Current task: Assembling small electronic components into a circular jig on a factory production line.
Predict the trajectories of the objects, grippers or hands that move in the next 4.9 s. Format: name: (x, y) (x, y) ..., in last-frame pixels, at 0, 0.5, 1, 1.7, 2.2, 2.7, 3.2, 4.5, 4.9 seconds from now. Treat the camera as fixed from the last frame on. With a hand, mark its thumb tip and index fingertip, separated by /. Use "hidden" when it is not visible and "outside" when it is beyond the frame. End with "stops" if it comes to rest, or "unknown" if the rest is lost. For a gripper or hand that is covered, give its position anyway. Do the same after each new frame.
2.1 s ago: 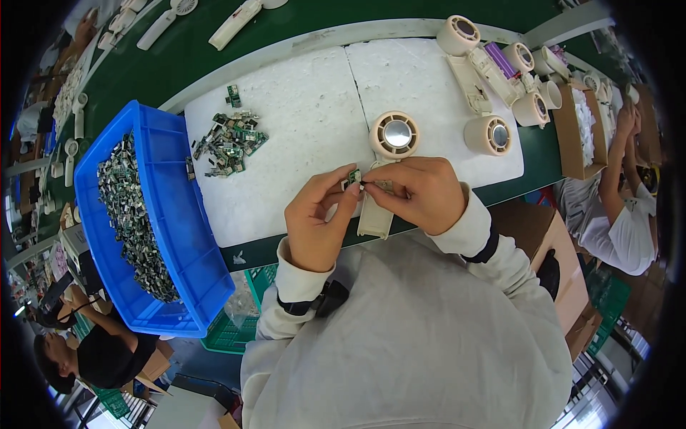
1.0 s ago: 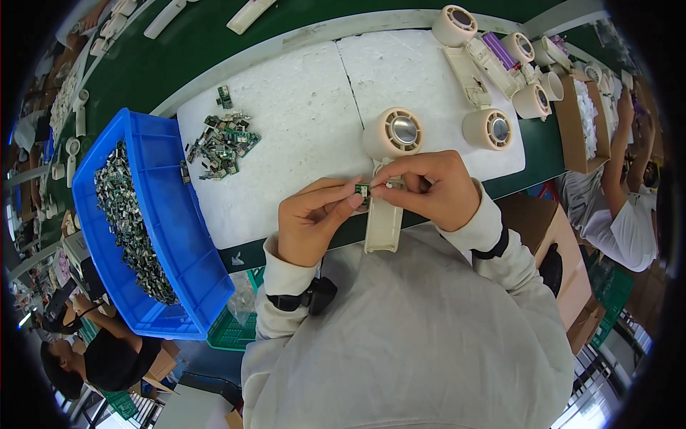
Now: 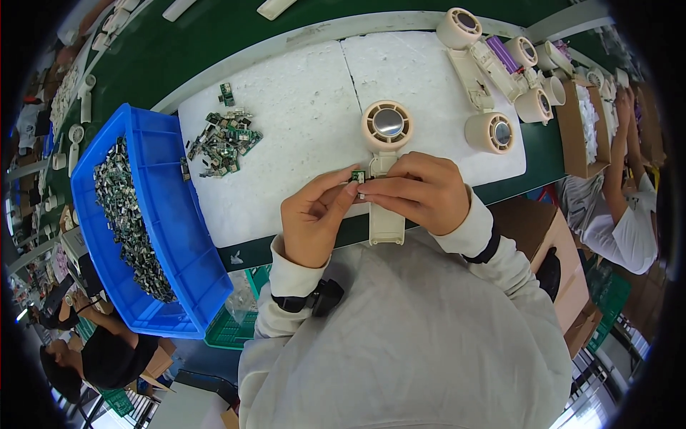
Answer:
cream handheld fan housing: (387, 164) (395, 166) (391, 166) (309, 129) outside outside hidden hidden hidden
cream handheld fan housing: (278, 6) (278, 6) (278, 6) (278, 6) outside (366, 149) (377, 155) (377, 167) (378, 175)
small green circuit board: (358, 179) (369, 185) (367, 185) (299, 167) outside outside hidden hidden hidden
left hand: (350, 191)/(354, 168) (358, 194)/(365, 173) (356, 198)/(361, 177) (304, 194)/(294, 170) (241, 174)/(226, 148) (236, 183)/(217, 160) (318, 191)/(323, 168) (343, 191)/(346, 165) (351, 199)/(357, 172)
right hand: (379, 197)/(370, 183) (389, 195)/(386, 182) (387, 190)/(383, 179) (345, 206)/(307, 154) outside (379, 120)/(365, 81) (383, 179)/(364, 162) (370, 185)/(368, 171) (375, 194)/(375, 181)

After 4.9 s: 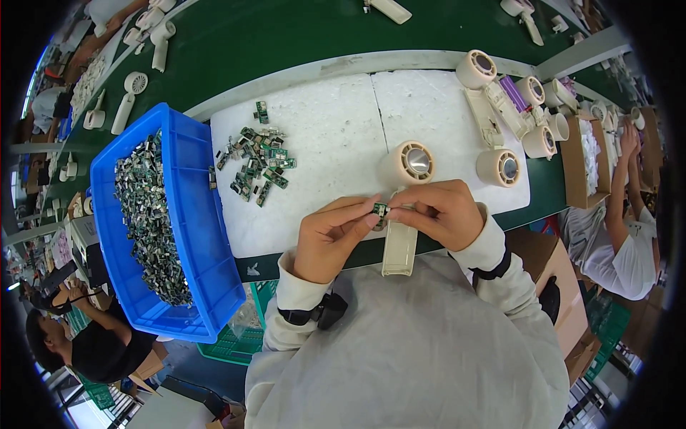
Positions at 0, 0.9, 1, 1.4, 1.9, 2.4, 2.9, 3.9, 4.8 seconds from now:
cream handheld fan housing: (405, 198) (403, 205) (406, 206) (404, 200) (399, 192) (400, 192) (399, 188) (396, 185) (295, 14)
cream handheld fan housing: (492, 143) (492, 143) (492, 143) (492, 143) (492, 143) (492, 143) (492, 143) (492, 143) (469, 167)
small green circuit board: (381, 211) (375, 220) (379, 220) (379, 213) (372, 201) (377, 204) (379, 199) (383, 195) (287, 28)
left hand: (370, 222)/(378, 197) (369, 229)/(377, 210) (371, 227)/(380, 209) (373, 224)/(379, 206) (365, 212)/(370, 190) (368, 216)/(374, 195) (373, 217)/(374, 192) (376, 215)/(377, 195) (269, 207)/(246, 187)
right hand: (394, 218)/(394, 207) (393, 227)/(391, 214) (394, 226)/(393, 213) (394, 220)/(393, 208) (394, 216)/(389, 204) (397, 211)/(397, 198) (390, 212)/(393, 201) (389, 216)/(388, 195) (444, 149)/(457, 112)

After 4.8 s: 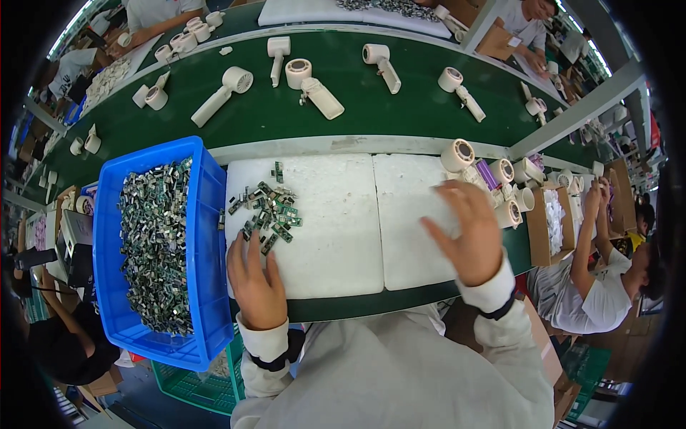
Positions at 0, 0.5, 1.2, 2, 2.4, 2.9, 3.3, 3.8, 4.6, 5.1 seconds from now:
cream handheld fan housing: (448, 235) (434, 249) (408, 238) (402, 238) (403, 240) (396, 246) (399, 248) (402, 252) (395, 253) (393, 252)
small green circuit board: hidden (245, 240) (361, 277) (343, 256) (366, 252) (374, 249) (376, 255) (375, 253) (360, 263) (371, 258)
left hand: (269, 255)/(253, 232) (254, 251)/(246, 242) (354, 283)/(359, 269) (340, 266)/(344, 247) (364, 264)/(362, 246) (365, 259)/(368, 241) (368, 265)/(372, 246) (368, 265)/(369, 247) (354, 275)/(357, 255) (364, 269)/(365, 248)
right hand: (427, 222)/(441, 192) (450, 251)/(455, 227) (396, 252)/(390, 238) (394, 255)/(388, 247) (394, 256)/(388, 248) (391, 257)/(386, 247) (394, 259)/(388, 250) (388, 265)/(386, 254) (386, 276)/(383, 267) (387, 264)/(385, 254)

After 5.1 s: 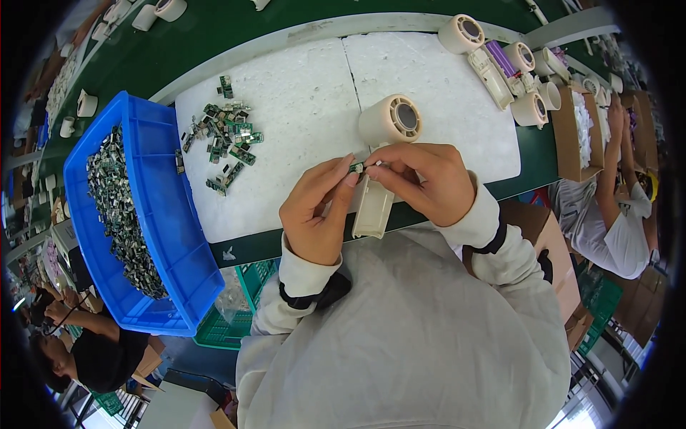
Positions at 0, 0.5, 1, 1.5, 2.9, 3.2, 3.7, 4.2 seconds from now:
small green circuit board: (357, 168) (375, 169) (371, 172) (366, 168) (353, 169) (359, 172) (358, 173) (359, 162)
left hand: (351, 182)/(348, 156) (364, 186)/(367, 161) (357, 188)/(362, 165) (355, 192)/(362, 175) (350, 183)/(350, 158) (350, 185)/(352, 161) (346, 190)/(349, 165) (345, 192)/(348, 165)
right hand: (378, 175)/(374, 161) (388, 180)/(385, 166) (385, 183)/(383, 168) (382, 190)/(379, 172) (383, 170)/(383, 163) (382, 176)/(379, 166) (379, 177)/(376, 163) (370, 182)/(370, 174)

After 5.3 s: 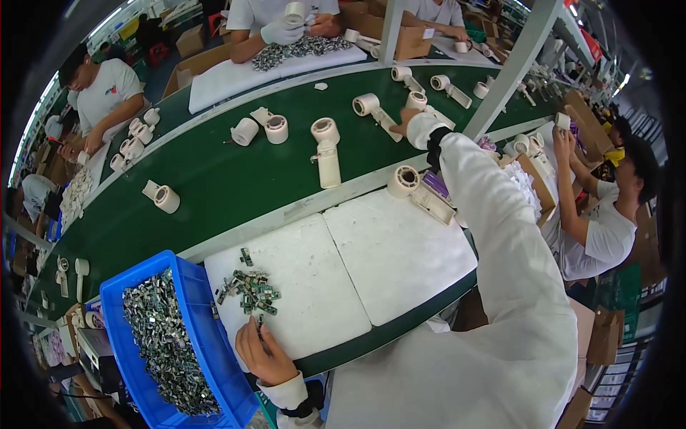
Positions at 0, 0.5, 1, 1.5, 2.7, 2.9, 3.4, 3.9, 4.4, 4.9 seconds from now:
cream handheld fan housing: (413, 108) (405, 167) (360, 284) (370, 279) (371, 288) (371, 291) (377, 300) stops
small green circuit board: (260, 321) (263, 323) (325, 306) (325, 314) (347, 304) (348, 307) (357, 316) stops
left hand: (264, 329)/(253, 320) (267, 333)/(258, 321) (320, 319)/(314, 302) (320, 329)/(323, 311) (346, 315)/(340, 298) (345, 318)/(343, 302) (353, 324)/(356, 311) (351, 321)/(353, 306) (349, 318)/(349, 302) (353, 322)/(353, 306)
right hand: (393, 125)/(402, 117) (437, 180)/(429, 193) (382, 307)/(407, 310) (373, 295)/(369, 287) (361, 303)/(356, 294) (362, 306)/(358, 297) (368, 314)/(364, 305) stops

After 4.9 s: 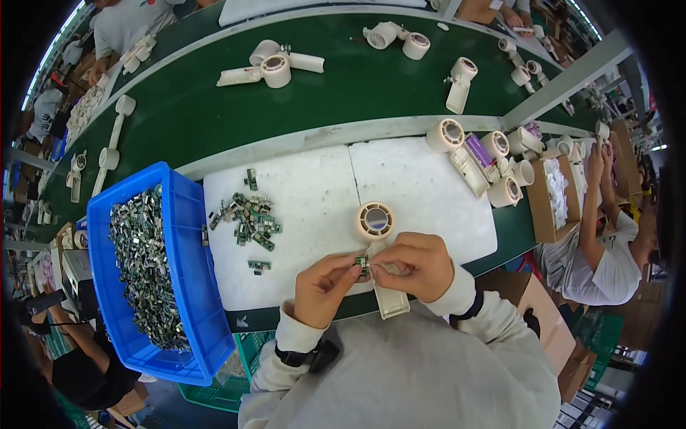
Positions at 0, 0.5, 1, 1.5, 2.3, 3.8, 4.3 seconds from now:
cream handheld fan housing: (383, 252) (380, 249) (383, 242) (382, 237) (379, 239) (347, 55) (347, 55)
cream cylindrical fan head: (415, 45) (415, 45) (415, 45) (415, 45) (415, 45) (483, 82) (524, 220)
left hand: (354, 274)/(359, 257) (353, 270)/(356, 253) (356, 265)/(358, 248) (356, 265)/(359, 248) (355, 269)/(357, 248) (272, 271)/(263, 259) (266, 268)/(259, 258)
right hand: (378, 274)/(375, 264) (378, 276)/(374, 267) (377, 276)/(376, 263) (381, 258)/(380, 248) (374, 260)/(373, 252) (484, 95)/(488, 66) (519, 238)/(535, 220)

